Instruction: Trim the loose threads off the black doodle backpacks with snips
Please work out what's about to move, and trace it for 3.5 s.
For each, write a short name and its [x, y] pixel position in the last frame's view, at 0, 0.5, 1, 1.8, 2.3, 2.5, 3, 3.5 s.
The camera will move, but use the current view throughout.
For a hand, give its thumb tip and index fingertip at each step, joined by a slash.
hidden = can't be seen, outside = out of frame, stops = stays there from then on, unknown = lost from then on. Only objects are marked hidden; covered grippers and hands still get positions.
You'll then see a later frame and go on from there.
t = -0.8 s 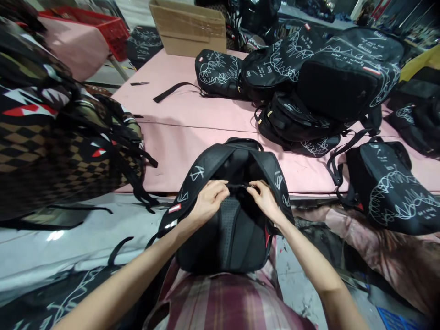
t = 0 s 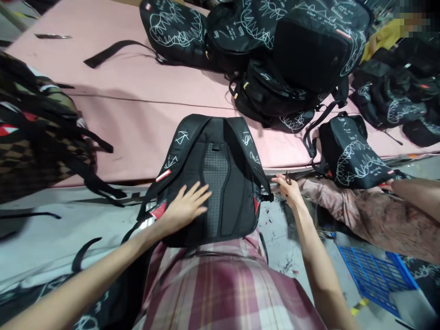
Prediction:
black doodle backpack: [210, 183] [212, 177] [215, 168] [221, 150] [225, 152] [226, 152] [227, 153] [229, 151]
small black thread snips: [287, 180] [269, 209] [279, 190] [263, 187] [212, 209] [215, 206] [285, 183] [278, 182]
left hand: [203, 205]/[210, 192] [177, 236]/[184, 219] [186, 210]/[194, 196] [198, 199]/[195, 179] [202, 199]/[201, 181] [194, 199]/[195, 183] [267, 181]/[266, 176] [259, 182]/[261, 180]
right hand: [278, 179]/[276, 175] [261, 208]/[261, 216] [273, 188]/[273, 197] [262, 186]/[262, 187] [222, 206]/[218, 203] [217, 204]/[213, 203] [286, 184]/[286, 182] [279, 185]/[280, 183]

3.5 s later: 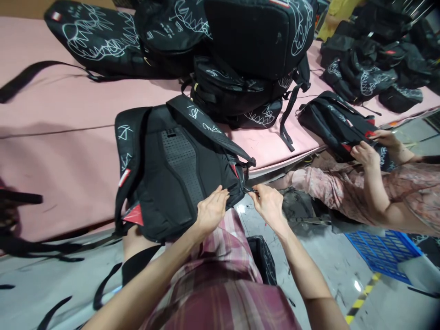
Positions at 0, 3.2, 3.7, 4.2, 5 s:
black doodle backpack: [179, 171] hidden hidden [166, 213] [154, 219]

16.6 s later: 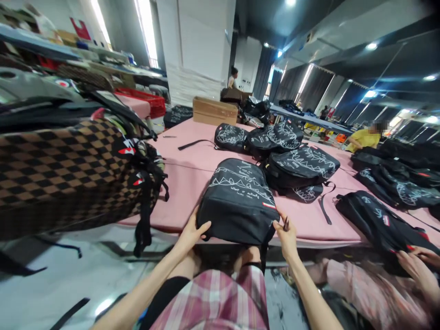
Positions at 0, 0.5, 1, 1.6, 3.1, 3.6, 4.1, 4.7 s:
black doodle backpack: [237, 200] [229, 214] [215, 254] [219, 248] [225, 205] [226, 223] [227, 248] [222, 254]
small black thread snips: [285, 223] [262, 234] hidden hidden [272, 214] [272, 214] [272, 214] hidden
right hand: [274, 225]/[275, 212] [270, 229]/[270, 221] [258, 284]/[256, 269] [250, 235]/[248, 234] [247, 247]/[242, 241] unknown

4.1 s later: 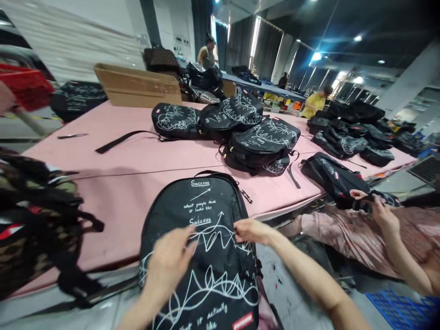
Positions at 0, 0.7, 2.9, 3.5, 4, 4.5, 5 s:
black doodle backpack: [201, 257] [197, 266] [204, 273] [204, 267] [204, 262] [205, 263] [207, 258]
left hand: [191, 236]/[193, 223] [138, 210]/[138, 204] [190, 253]/[186, 239] [195, 250]/[194, 238] [209, 221]/[214, 214] [212, 230]/[218, 217] [211, 231]/[218, 216]
right hand: [233, 222]/[230, 225] [232, 192]/[231, 190] unknown

